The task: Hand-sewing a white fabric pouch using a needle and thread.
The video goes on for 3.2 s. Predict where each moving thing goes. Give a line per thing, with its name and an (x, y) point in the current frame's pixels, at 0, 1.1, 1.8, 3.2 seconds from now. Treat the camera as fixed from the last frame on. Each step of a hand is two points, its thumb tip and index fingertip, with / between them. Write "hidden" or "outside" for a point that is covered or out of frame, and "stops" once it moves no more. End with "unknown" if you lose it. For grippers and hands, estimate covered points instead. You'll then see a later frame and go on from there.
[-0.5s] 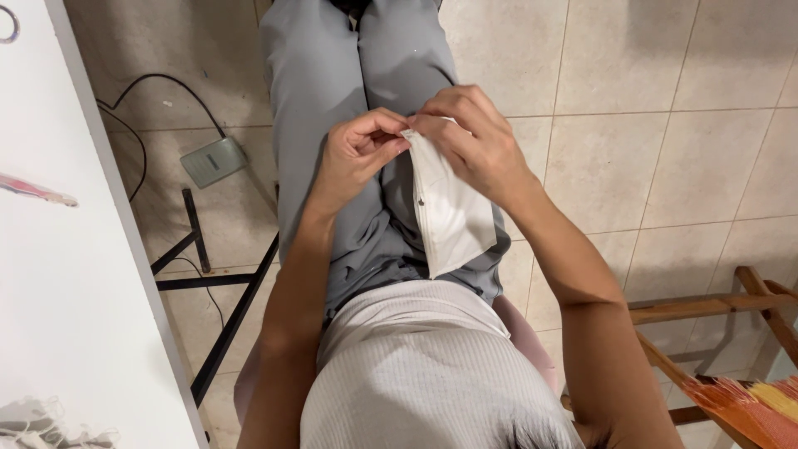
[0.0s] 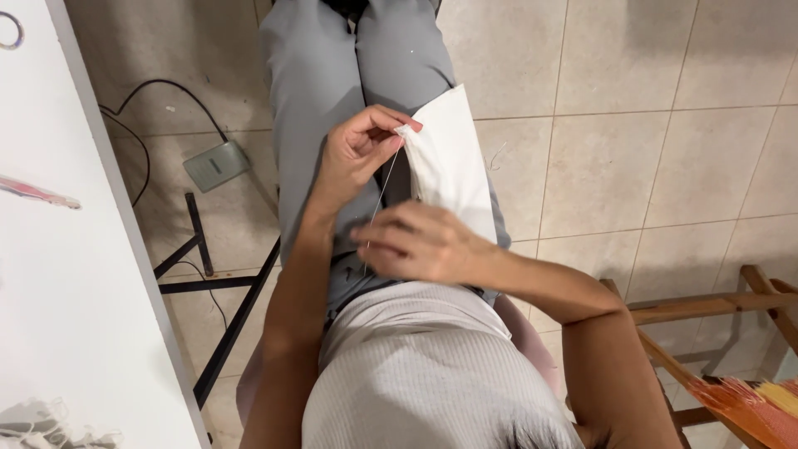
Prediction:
white fabric pouch: (449, 181) (450, 204) stops
sewing needle with white thread: (373, 222) (412, 127) (405, 126) (414, 125)
right hand: (362, 245)/(369, 251) (429, 113)/(426, 117) (418, 125)/(415, 126) (431, 117)/(424, 119)

